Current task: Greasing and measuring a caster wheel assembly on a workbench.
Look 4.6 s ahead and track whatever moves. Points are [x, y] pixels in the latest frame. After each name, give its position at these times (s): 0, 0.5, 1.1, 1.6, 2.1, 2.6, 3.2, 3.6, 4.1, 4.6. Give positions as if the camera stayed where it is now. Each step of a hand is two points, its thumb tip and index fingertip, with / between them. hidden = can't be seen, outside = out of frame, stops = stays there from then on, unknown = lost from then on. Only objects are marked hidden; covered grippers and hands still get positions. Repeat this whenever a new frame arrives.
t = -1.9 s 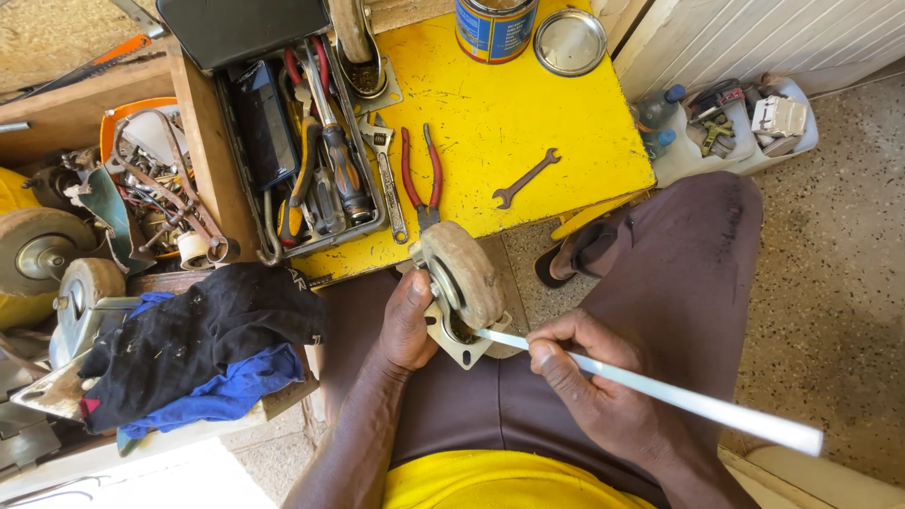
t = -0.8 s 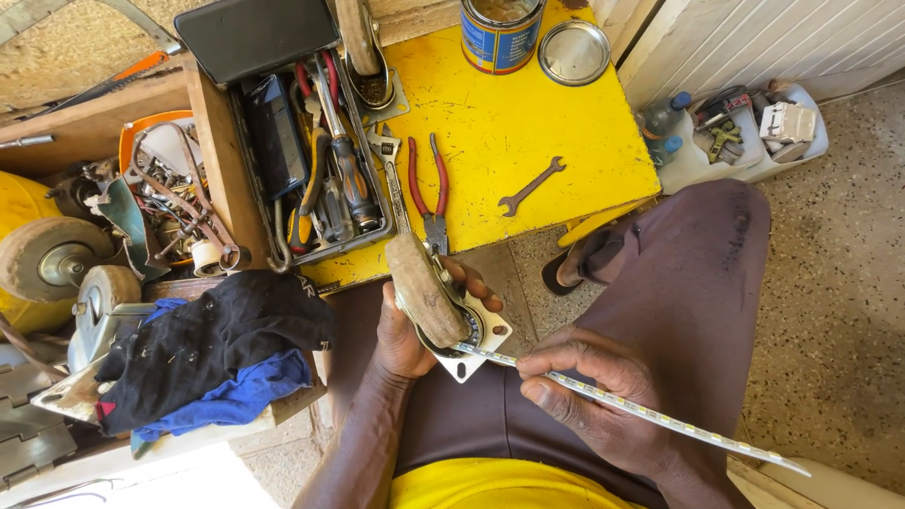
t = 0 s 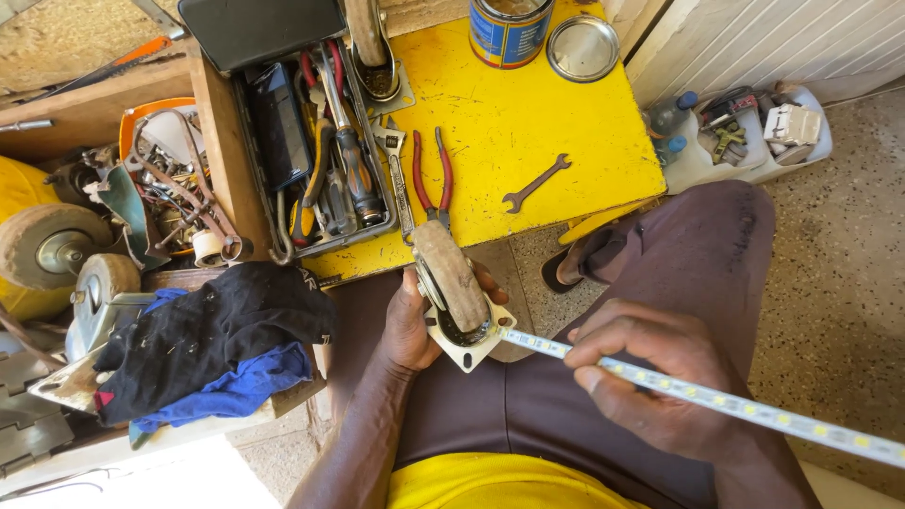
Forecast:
swivel caster wheel with metal plate: [457, 291] [459, 284] [457, 289] [455, 285] [446, 283] [423, 277] stops
long white LED strip: [687, 390] [738, 65] outside outside [678, 20] [640, 303] [608, 310] [597, 313] [622, 335] [616, 336]
left hand: [407, 279]/[473, 261] [408, 264]/[475, 259] [411, 269]/[469, 263] [409, 267]/[470, 262] [398, 265]/[459, 254] [374, 277]/[426, 243] [389, 276]/[427, 256] [387, 277]/[427, 252] stops
right hand: [583, 388]/[575, 374] [676, 51]/[672, 29] outside outside [638, 9]/outside [633, 300]/[605, 291] [591, 306]/[567, 300] [584, 308]/[560, 302] [580, 333]/[564, 316] [565, 342]/[555, 309]

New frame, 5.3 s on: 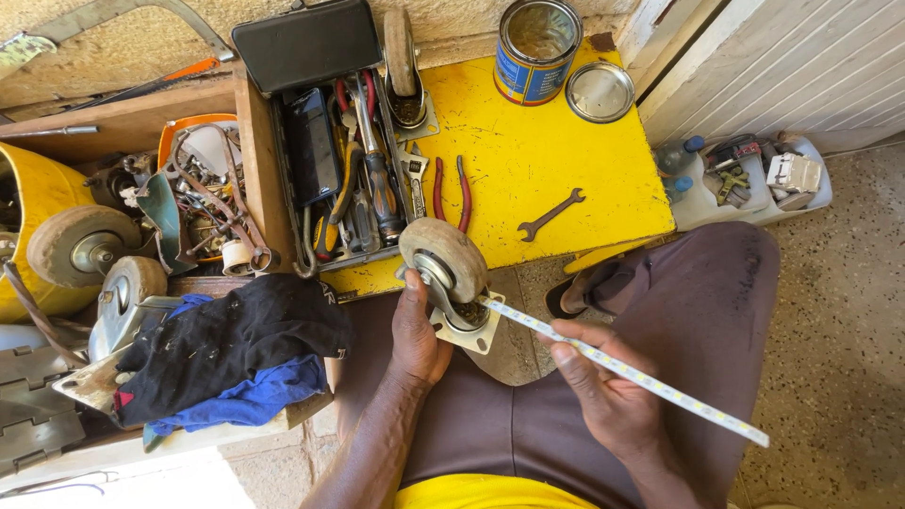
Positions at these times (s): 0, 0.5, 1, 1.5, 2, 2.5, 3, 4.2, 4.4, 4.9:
swivel caster wheel with metal plate: [448, 280] [442, 277] [437, 277] [447, 279] [446, 282] [460, 233] [468, 231] [482, 246] [484, 243] [476, 248]
long white LED strip: [612, 365] [589, 360] [566, 381] [565, 405] [679, 322] [585, 285] [588, 303] [590, 300] [590, 296] [581, 297]
left hand: [408, 279]/[447, 262] [400, 275]/[445, 253] [391, 275]/[449, 254] [407, 278]/[447, 251] [396, 273]/[457, 251] [417, 234]/[449, 216] [437, 227]/[441, 212] [456, 243]/[449, 220] [464, 246]/[457, 219] [405, 192]/[445, 194]
right hand: [562, 362]/[556, 331] [532, 353]/[529, 322] [512, 364]/[513, 339] [511, 364]/[515, 340] [673, 313]/[629, 324] [602, 240]/[570, 288] [601, 257]/[577, 303] [589, 248]/[576, 297] [593, 250]/[578, 296] [587, 252]/[568, 296]

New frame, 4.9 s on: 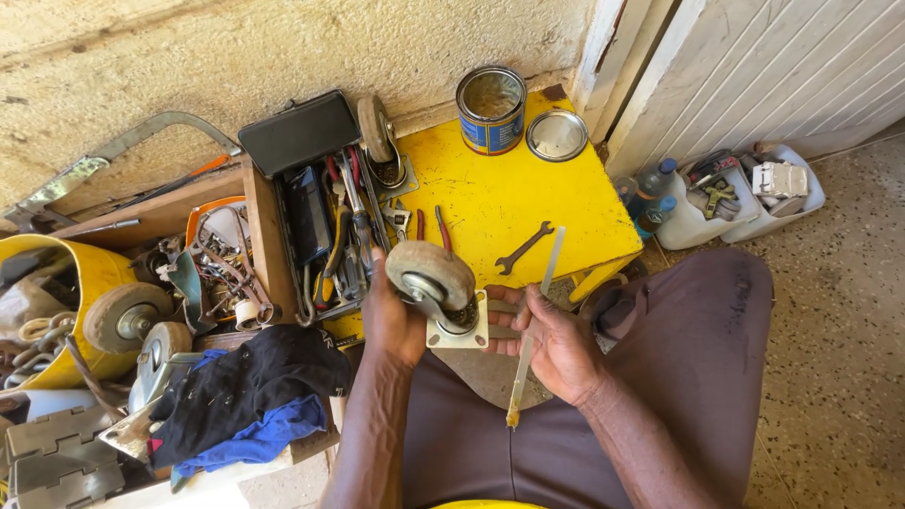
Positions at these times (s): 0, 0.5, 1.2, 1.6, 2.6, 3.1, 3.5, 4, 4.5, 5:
swivel caster wheel with metal plate: [440, 290] [439, 293] [429, 296] [425, 293] [412, 315] [426, 326] [425, 324] [420, 323] [414, 324] [413, 325]
long white LED strip: [536, 325] [542, 323] [541, 327] [552, 331] [617, 362] [600, 385] [604, 380] [621, 364] [610, 381] [635, 357]
left hand: [374, 249]/[414, 246] [366, 248]/[394, 262] [352, 253]/[397, 241] [346, 241]/[377, 237] [329, 285]/[383, 283] [357, 286]/[405, 292] [354, 287]/[403, 288] [341, 292]/[399, 288] [327, 298]/[395, 284] [318, 296]/[391, 285]
right hand: [537, 284]/[524, 325] [545, 282]/[532, 323] [541, 290]/[526, 332] [550, 293]/[536, 339] [544, 366]/[535, 345] [514, 376]/[510, 358] [521, 376]/[516, 361] [535, 366]/[531, 351] [531, 376]/[527, 365] [566, 359]/[556, 339]

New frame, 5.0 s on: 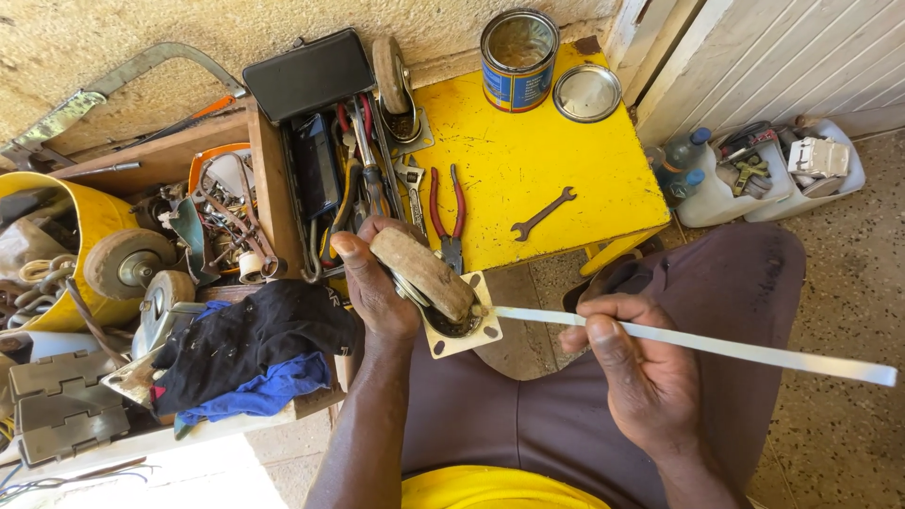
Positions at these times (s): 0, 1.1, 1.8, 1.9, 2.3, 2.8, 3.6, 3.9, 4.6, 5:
swivel caster wheel with metal plate: [433, 287] [416, 272] [427, 279] [428, 283] [429, 290] [418, 299] [408, 300] [413, 303] [432, 302] [432, 305]
long white LED strip: [676, 338] [641, 364] [649, 346] [653, 332] [653, 373] [637, 358] [613, 403] [629, 391] [646, 393] [645, 386]
left hand: [333, 250]/[410, 243] [314, 233]/[385, 232] [327, 239]/[391, 244] [327, 246]/[390, 241] [330, 258]/[406, 247] [300, 265]/[397, 263] [297, 247]/[395, 255] [311, 240]/[398, 255] [342, 228]/[423, 256] [347, 233]/[420, 260]
right hand: [597, 335]/[586, 312] [574, 347]/[571, 325] [569, 344]/[559, 327] [579, 331]/[570, 316] [551, 359]/[548, 342] [565, 361]/[557, 346] [537, 403]/[532, 378] [563, 402]/[548, 392] [559, 406]/[546, 392] [565, 398]/[551, 384]

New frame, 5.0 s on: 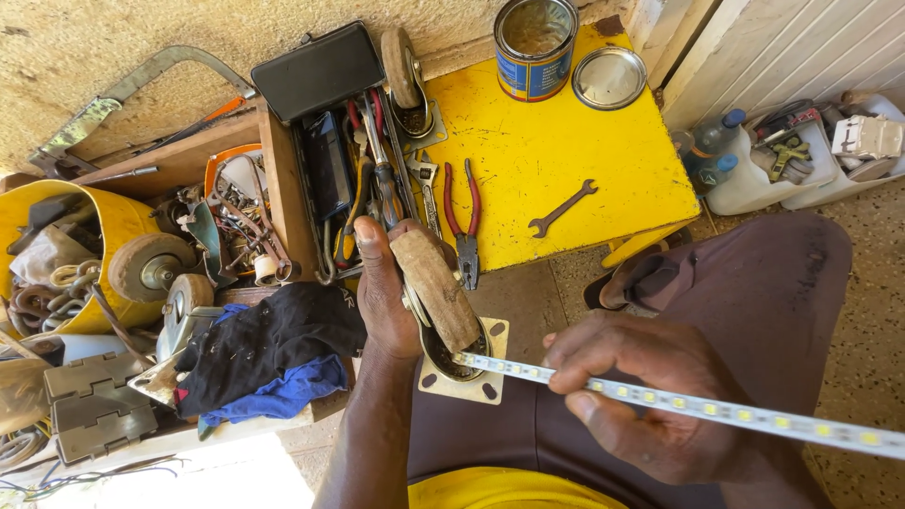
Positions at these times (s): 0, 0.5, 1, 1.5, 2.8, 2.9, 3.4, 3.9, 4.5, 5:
swivel caster wheel with metal plate: [444, 308] [446, 308] [441, 306] [440, 303] [443, 295] [447, 292] [439, 286] [427, 287] [425, 288] [416, 284]
long white LED strip: [672, 402] [683, 417] [662, 432] [638, 434] [644, 409] [620, 404] [537, 414] [538, 415] [555, 417] [584, 415]
left hand: [354, 235]/[431, 261] [356, 233]/[431, 260] [345, 231]/[433, 262] [342, 229]/[434, 255] [370, 233]/[411, 270] [372, 230]/[410, 272] [357, 222]/[408, 266] [337, 230]/[396, 264] [335, 234]/[391, 250] [308, 248]/[374, 252]
right hand: [584, 412]/[568, 397] [597, 427]/[583, 411] [566, 426]/[559, 402] [553, 426]/[544, 403] [590, 402]/[584, 382] [581, 405]/[578, 385] [513, 421]/[515, 394] [522, 434]/[523, 419] [529, 429]/[530, 407] [554, 410]/[547, 394]

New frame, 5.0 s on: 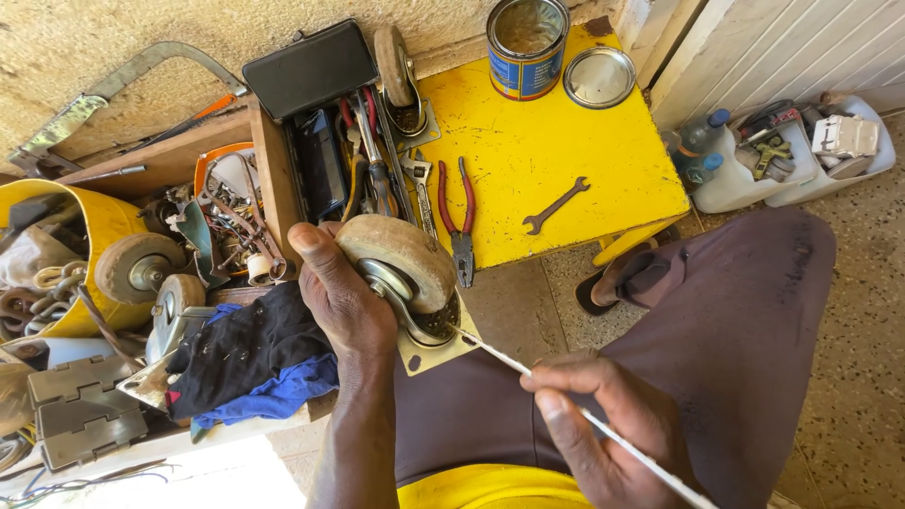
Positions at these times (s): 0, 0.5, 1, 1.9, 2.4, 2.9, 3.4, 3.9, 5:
swivel caster wheel with metal plate: [407, 284] [395, 302] [397, 302] [411, 288] [422, 293] [428, 283] [429, 279] [424, 275] [416, 273]
long white LED strip: [577, 410] [620, 405] [535, 410] [526, 411] [545, 411] [557, 408] [554, 412] [584, 386] [629, 361]
left hand: [298, 248]/[365, 253] [257, 292]/[362, 262] [265, 263]/[368, 258] [312, 236]/[383, 236] [337, 226]/[400, 238] [345, 220]/[403, 226] [344, 219]/[408, 226] [341, 222]/[400, 215] [338, 229]/[382, 221]
right hand: [547, 406]/[540, 390] [581, 412]/[570, 390] [518, 433]/[525, 414] [498, 402]/[500, 381] [500, 393]/[500, 374] [513, 393]/[518, 374] [503, 384]/[505, 370] [548, 390]/[538, 353] [620, 408]/[629, 366]

